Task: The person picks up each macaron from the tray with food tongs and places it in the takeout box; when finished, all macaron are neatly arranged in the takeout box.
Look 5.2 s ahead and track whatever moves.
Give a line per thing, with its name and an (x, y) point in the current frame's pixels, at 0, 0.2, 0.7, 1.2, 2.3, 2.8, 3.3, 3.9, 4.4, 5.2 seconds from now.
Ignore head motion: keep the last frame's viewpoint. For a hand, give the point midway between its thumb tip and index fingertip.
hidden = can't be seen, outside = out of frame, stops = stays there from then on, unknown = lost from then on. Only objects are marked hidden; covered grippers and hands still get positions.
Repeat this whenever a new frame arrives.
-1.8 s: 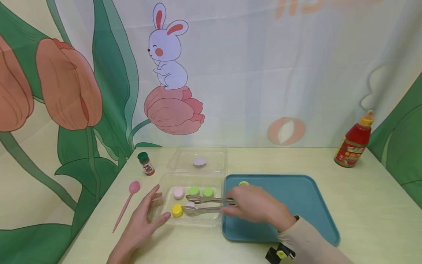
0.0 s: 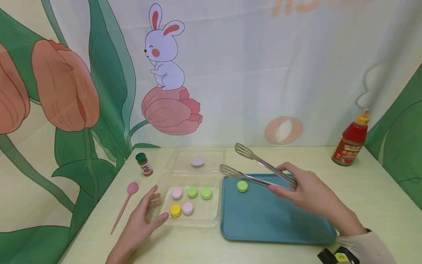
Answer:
metal food tongs: (265, 174) (272, 176) (275, 186) (272, 190) (271, 187) (255, 192) (235, 205) (227, 204) (224, 205) (224, 201)
green macaron: (242, 186) (242, 186) (242, 186) (242, 186) (243, 177) (225, 183) (206, 203) (205, 207) (205, 209) (206, 212)
right hand: (267, 178) (273, 178) (276, 189) (272, 192) (272, 193) (261, 197) (244, 207) (237, 205) (233, 206) (236, 203)

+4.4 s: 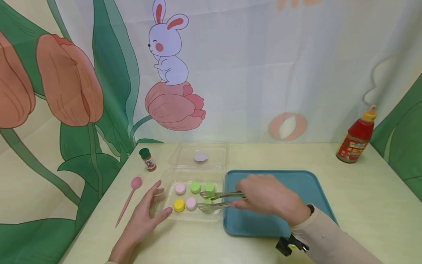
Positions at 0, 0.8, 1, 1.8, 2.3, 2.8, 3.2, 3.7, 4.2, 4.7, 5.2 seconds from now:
metal food tongs: (229, 200) (229, 196) (232, 186) (307, 137) (357, 153) (363, 175) (353, 187) (351, 194) (350, 197) stops
left hand: (170, 189) (170, 189) (170, 189) (171, 189) (171, 188) (171, 189) (171, 189) (171, 188) (171, 189) (166, 184) (167, 164)
right hand: (236, 201) (239, 198) (242, 191) (294, 152) (342, 159) (350, 178) (344, 189) (340, 196) (344, 192) (328, 163) (273, 151)

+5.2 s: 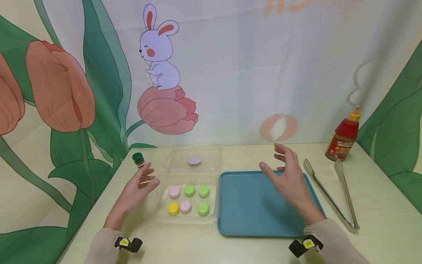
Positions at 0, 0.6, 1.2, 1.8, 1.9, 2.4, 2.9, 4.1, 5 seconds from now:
clear plastic takeout box with hinged lid: (190, 188) (190, 188) (190, 188) (188, 182) (188, 181) (185, 193) (184, 197) stops
left hand: (160, 168) (168, 167) (165, 168) (163, 170) (163, 169) (161, 169) (161, 172) (158, 173) (153, 195)
right hand: (264, 152) (224, 159) (218, 167) (217, 166) (217, 166) (218, 168) (217, 170) (214, 192) (214, 194)

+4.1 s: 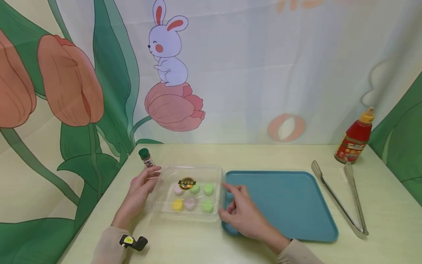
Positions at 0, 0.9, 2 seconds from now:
left hand: (163, 169) (158, 191) (159, 193)

